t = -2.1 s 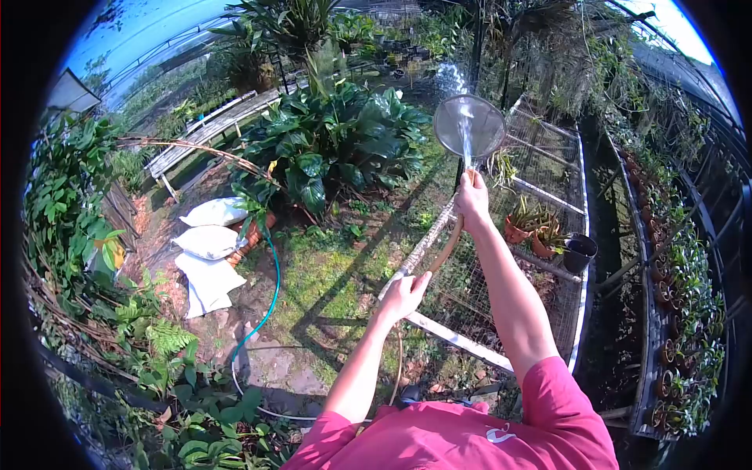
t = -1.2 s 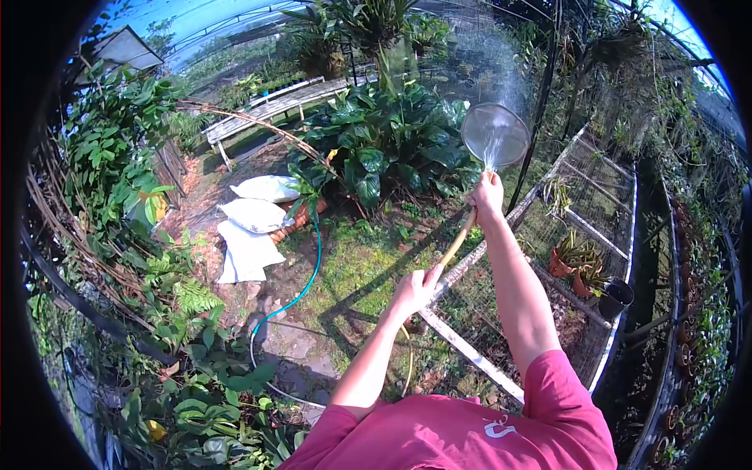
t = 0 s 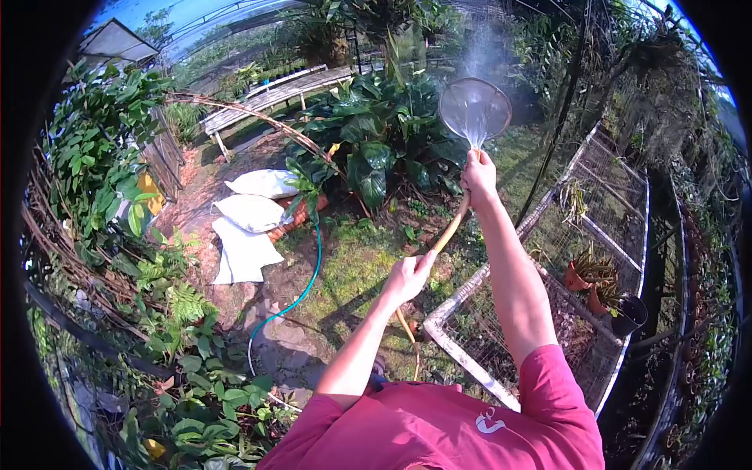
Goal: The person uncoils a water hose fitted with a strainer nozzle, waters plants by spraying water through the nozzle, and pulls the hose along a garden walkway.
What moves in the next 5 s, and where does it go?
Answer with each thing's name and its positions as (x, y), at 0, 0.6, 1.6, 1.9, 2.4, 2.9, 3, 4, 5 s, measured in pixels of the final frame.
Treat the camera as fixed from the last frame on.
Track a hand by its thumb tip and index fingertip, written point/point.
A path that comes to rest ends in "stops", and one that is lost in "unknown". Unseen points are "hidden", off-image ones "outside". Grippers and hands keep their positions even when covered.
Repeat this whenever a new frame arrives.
round metal mesh strainer nozzle: (475, 109) (361, 75) (408, 77) (427, 80) (448, 94) (455, 85) (454, 88) (435, 76) (460, 81)
orange-tan garden hose: (450, 229) (341, 168) (383, 176) (403, 178) (419, 179) (415, 162) (412, 164) (408, 160) (423, 150)
left hand: (431, 254)/(423, 276) (326, 185)/(325, 211) (365, 191)/(368, 214) (401, 164)/(407, 193) (423, 157)/(426, 174) (414, 168)/(405, 183) (411, 172)/(399, 185) (422, 151)/(421, 162) (426, 146)/(426, 152)
right hand: (469, 151)/(465, 152) (355, 108)/(360, 109) (404, 109)/(403, 111) (419, 121)/(419, 123) (437, 132)/(439, 134) (442, 115)/(441, 119) (442, 117)/(440, 121) (426, 112)/(427, 116) (445, 111)/(448, 115)

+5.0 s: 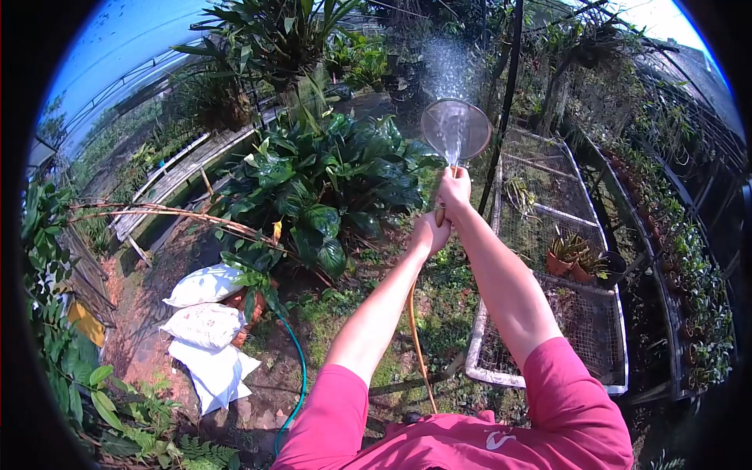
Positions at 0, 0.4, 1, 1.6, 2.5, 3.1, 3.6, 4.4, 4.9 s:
round metal mesh strainer nozzle: (456, 128) (488, 132) (513, 135) (486, 122) (409, 104) (415, 119) (420, 129) (482, 117) (479, 100)
orange-tan garden hose: (437, 220) (473, 232) (496, 250) (460, 242) (379, 204) (394, 220) (415, 239) (441, 227) (442, 210)
left hand: (448, 217)/(444, 221) (484, 229)/(483, 233) (503, 262)/(496, 277) (457, 251)/(449, 272) (378, 216)/(370, 230) (387, 235)/(386, 253) (410, 254)/(408, 271) (431, 242)/(428, 258) (433, 220)/(428, 241)
right hand: (446, 167)/(447, 169) (482, 173)/(482, 176) (506, 183)/(505, 176) (478, 174)/(477, 167) (399, 142)/(399, 142) (408, 160)/(408, 159) (422, 174)/(422, 172) (467, 164)/(467, 163) (467, 141)/(469, 141)

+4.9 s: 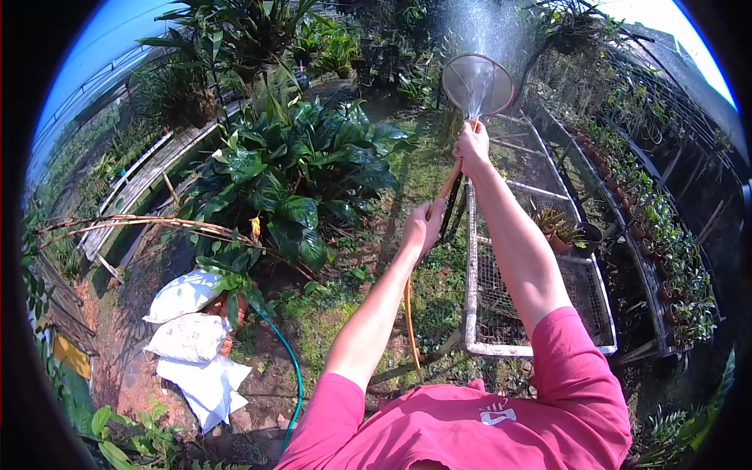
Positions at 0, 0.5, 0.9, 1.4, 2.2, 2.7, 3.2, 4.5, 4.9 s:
round metal mesh strainer nozzle: (477, 83) (435, 131) (383, 136) (388, 137) (355, 116) (398, 119) (395, 120) (321, 96) (291, 129)
orange-tan garden hose: (445, 190) (430, 232) (391, 246) (390, 249) (363, 223) (391, 220) (404, 228) (344, 229) (338, 238)
left hand: (441, 200)/(435, 221) (425, 248)/(419, 264) (386, 264)/(387, 275) (386, 268)/(386, 280) (363, 237)/(364, 256) (388, 233)/(386, 251) (402, 241)/(404, 256) (346, 246)/(351, 263) (343, 253)/(349, 270)
right hand: (465, 123)/(466, 122) (435, 172)/(434, 171) (387, 183)/(385, 181) (391, 186)/(390, 184) (360, 158)/(358, 157) (395, 157)/(394, 156) (399, 163)/(398, 162) (330, 152)/(329, 149) (311, 170)/(309, 167)

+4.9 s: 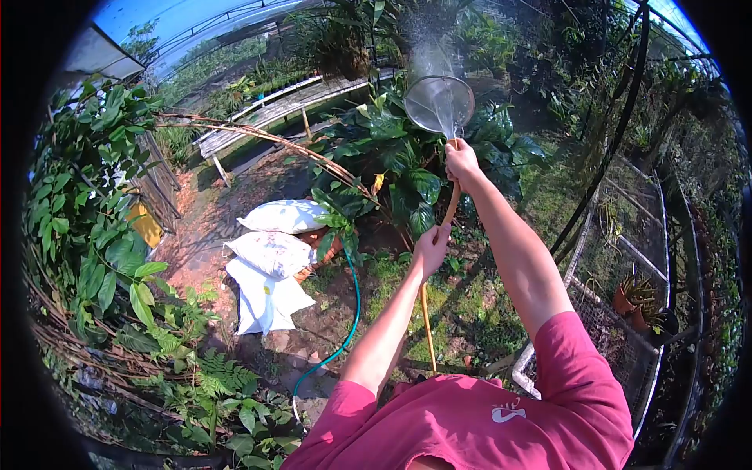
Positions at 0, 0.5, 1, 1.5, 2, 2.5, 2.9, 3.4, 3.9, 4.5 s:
round metal mesh strainer nozzle: (438, 103) (447, 118) (497, 124) (553, 162) (588, 189) (645, 238) (657, 249) (643, 271) (651, 307) (675, 347)
orange-tan garden hose: (450, 211) (445, 219) (478, 223) (521, 258) (541, 279) (601, 326) (613, 346) (597, 369) (600, 405) (633, 427)
left hand: (448, 224)/(447, 243) (442, 233)/(440, 250) (473, 235)/(469, 252) (524, 265)/(516, 274) (548, 285)/(545, 285) (605, 331)/(599, 331) (618, 343)/(608, 343) (603, 371)/(592, 373) (606, 404)/(600, 398) (636, 430)/(633, 424)
right hand: (447, 145)/(446, 142) (449, 157)/(448, 156) (493, 163)/(491, 161) (542, 206)/(542, 202) (566, 240)/(572, 233) (626, 289)/(628, 284) (638, 306)/(640, 295) (621, 328)/(623, 317) (629, 359)/(627, 350) (655, 388)/(653, 386)

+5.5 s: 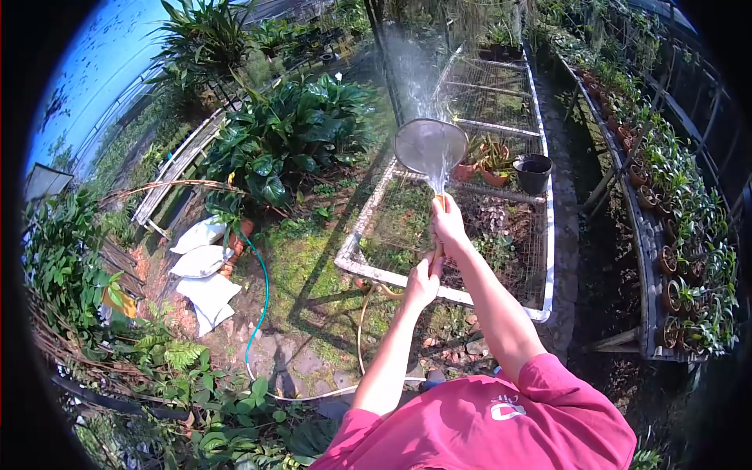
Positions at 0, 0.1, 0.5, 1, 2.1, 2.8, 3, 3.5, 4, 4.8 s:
round metal mesh strainer nozzle: (430, 146) (438, 149) (520, 154) (563, 145) (566, 182) (561, 187) (561, 214) (603, 204) (613, 177) (634, 80)
orange-tan garden hose: (436, 260) (444, 258) (522, 255) (564, 249) (583, 269) (580, 275) (581, 284) (614, 285) (632, 269) (651, 181)
left hand: (439, 258)/(439, 255) (449, 260)/(448, 256) (527, 258)/(521, 258) (571, 253)/(563, 250) (588, 275)/(584, 278) (585, 282)/(581, 285) (592, 291)/(586, 296) (618, 292)/(606, 306) (637, 284)/(627, 300) (660, 197)/(655, 211)
right hand: (434, 200)/(434, 196) (443, 204)/(442, 200) (521, 203)/(518, 200) (563, 197)/(560, 193) (574, 226)/(568, 222) (570, 229)/(565, 227) (567, 246)/(562, 244) (609, 236)/(607, 237) (621, 217)/(619, 218) (637, 117)/(634, 117)

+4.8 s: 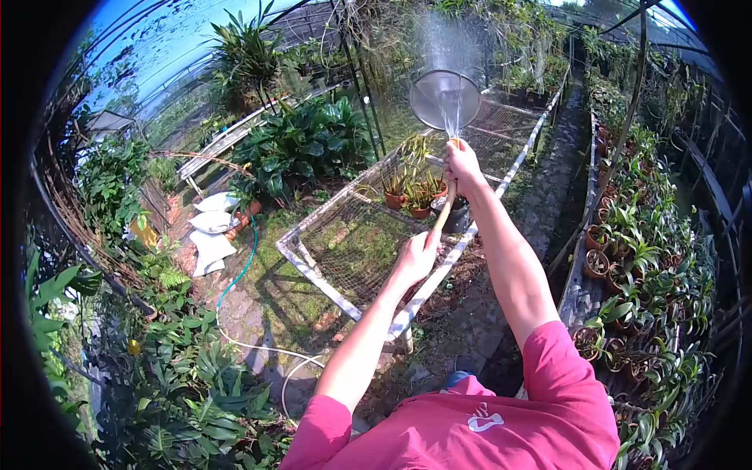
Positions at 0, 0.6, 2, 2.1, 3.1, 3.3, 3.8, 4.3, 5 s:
round metal mesh strainer nozzle: (445, 100) (453, 56) (493, 68) (491, 69) (493, 84) (489, 90) (498, 104) (471, 95) (527, 99)
orange-tan garden hose: (443, 215) (464, 145) (487, 140) (495, 144) (496, 169) (492, 176) (505, 193) (489, 185) (551, 179)
left hand: (436, 231)/(435, 249) (462, 152)/(463, 168) (486, 149)/(486, 155) (494, 152)/(494, 158) (496, 181)/(498, 187) (491, 186)/(494, 194) (505, 203)/(506, 215) (490, 197)/(493, 208) (555, 186)/(557, 196)
right hand: (448, 142)/(447, 143) (461, 87)/(459, 88) (490, 94)/(489, 95) (496, 97)/(494, 98) (498, 117)/(495, 117) (493, 122)/(490, 122) (504, 136)/(501, 136) (479, 128)/(477, 128) (537, 130)/(533, 130)

